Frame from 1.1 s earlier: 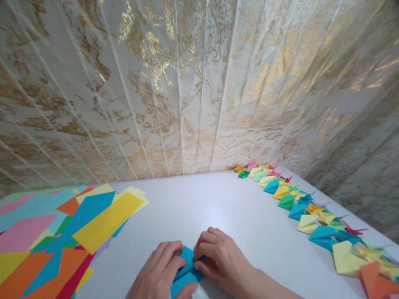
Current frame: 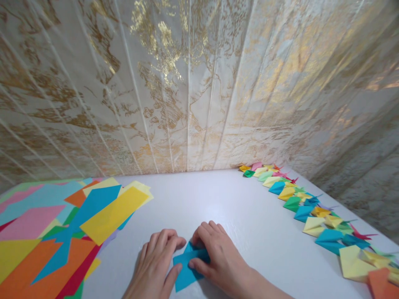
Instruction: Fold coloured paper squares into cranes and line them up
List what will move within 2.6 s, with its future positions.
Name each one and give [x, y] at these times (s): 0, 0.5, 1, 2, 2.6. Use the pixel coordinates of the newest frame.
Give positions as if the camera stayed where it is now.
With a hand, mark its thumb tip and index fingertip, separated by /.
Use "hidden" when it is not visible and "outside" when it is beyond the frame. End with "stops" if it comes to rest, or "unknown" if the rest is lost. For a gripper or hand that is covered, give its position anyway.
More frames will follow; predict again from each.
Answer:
blue origami paper: [189, 265] [192, 264] [192, 250] [192, 242] [192, 242]
left hand: [177, 260]/[185, 247] [179, 262]/[196, 247] [173, 260]/[185, 254] [183, 243]/[180, 251] [181, 244]/[182, 252]
right hand: [195, 264]/[195, 249] [205, 270]/[200, 245] [201, 245]/[199, 250] [200, 238]/[204, 239] [200, 237]/[203, 239]

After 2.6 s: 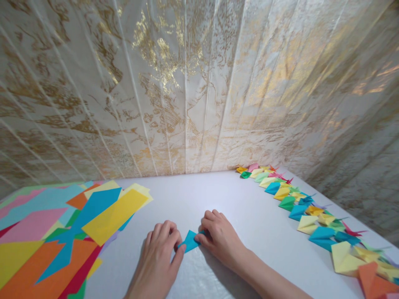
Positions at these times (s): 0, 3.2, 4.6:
blue origami paper: [190, 242] [200, 224] [199, 241]
left hand: [180, 244]/[180, 251] [198, 239]/[189, 221] [194, 231]/[194, 237]
right hand: [198, 237]/[201, 238] [204, 228]/[206, 229] [208, 242]/[189, 230]

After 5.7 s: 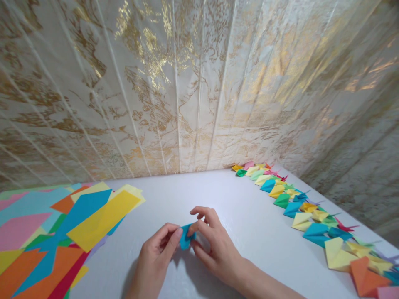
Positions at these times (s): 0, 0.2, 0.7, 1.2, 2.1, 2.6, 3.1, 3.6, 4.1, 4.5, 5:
blue origami paper: [186, 236] [184, 237] [188, 233] [189, 235] [191, 233] [187, 231] [200, 235] [191, 232] stops
left hand: [185, 229]/[183, 241] [183, 228]/[180, 241] [186, 231]/[183, 243] [186, 230]/[181, 248] [186, 233]/[184, 253] [186, 238]/[183, 241] [185, 232]/[191, 242] [184, 230]/[184, 243] [186, 232]/[185, 240] [185, 230]/[183, 239] [187, 232]/[185, 243]
right hand: [200, 244]/[189, 239] [198, 247]/[187, 243] [193, 242]/[189, 244] [190, 242]/[191, 246] [194, 238]/[194, 239] [198, 233]/[192, 225] [201, 226]/[201, 238] [201, 233]/[190, 234] [197, 240]/[193, 238] [191, 245]/[187, 243] [197, 241]/[197, 243]

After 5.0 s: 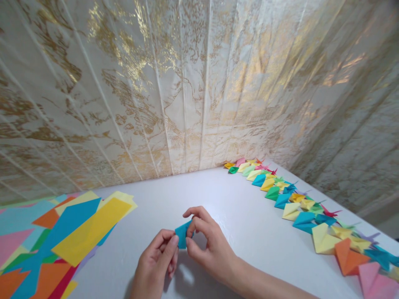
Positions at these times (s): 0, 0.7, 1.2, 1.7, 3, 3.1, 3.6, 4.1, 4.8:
blue origami paper: [183, 235] [179, 236] [183, 231] [180, 239] [175, 241] [177, 240] [178, 245] stops
left hand: [179, 235]/[179, 245] [180, 238]/[178, 242] [177, 237]/[177, 245] [174, 251]/[182, 244] [160, 260]/[174, 240] [158, 261]/[171, 241] [169, 252]/[173, 254] [167, 245]/[170, 252] [166, 239]/[168, 248]
right hand: [190, 242]/[190, 244] [182, 234]/[183, 236] [186, 231]/[189, 233] [193, 238]/[180, 240] [192, 253]/[182, 236] [196, 251]/[186, 235] [185, 248]/[177, 245] [182, 239]/[182, 242] [180, 235]/[183, 235]

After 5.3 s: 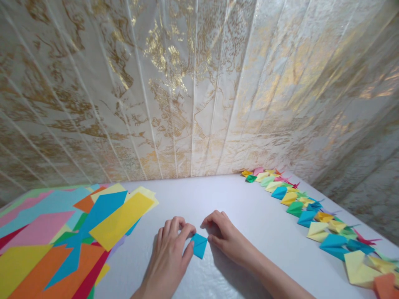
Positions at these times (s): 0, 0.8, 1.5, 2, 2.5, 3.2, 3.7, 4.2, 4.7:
blue origami paper: [199, 245] [197, 247] [192, 241] [194, 237] [195, 251] [199, 242] stops
left hand: [186, 242]/[195, 236] [187, 243]/[196, 242] [188, 244]/[196, 238] [194, 236]/[190, 228] [180, 251]/[193, 248] [183, 247]/[191, 249] [191, 244]/[191, 249] [189, 239]/[191, 247] [191, 241]/[191, 247]
right hand: [213, 238]/[204, 230] [202, 253]/[200, 237] [200, 251]/[199, 234] [194, 252]/[197, 241] [199, 246]/[201, 248] [210, 245]/[202, 247] [207, 242]/[207, 244] [206, 236]/[208, 242] [205, 237]/[208, 242]

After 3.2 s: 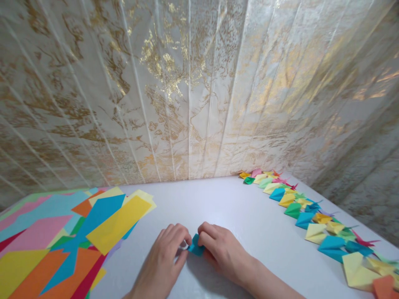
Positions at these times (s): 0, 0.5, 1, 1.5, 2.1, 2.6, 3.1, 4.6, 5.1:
blue origami paper: [196, 245] [197, 242] [197, 243] [196, 243] [199, 241] [197, 246] [195, 238] [191, 230] [200, 241]
left hand: [180, 251]/[188, 252] [188, 247]/[187, 253] [186, 242]/[187, 250] [188, 244]/[188, 250] [190, 242]/[195, 245] [177, 250]/[192, 246] [190, 239]/[193, 240] [198, 233]/[195, 242] [201, 240]/[200, 256]
right hand: [207, 248]/[198, 251] [204, 245]/[204, 248] [203, 239]/[205, 246] [202, 240]/[205, 245] [202, 245]/[203, 240] [210, 244]/[197, 242] [199, 246]/[195, 241] [200, 235]/[190, 227] [199, 233]/[202, 242]

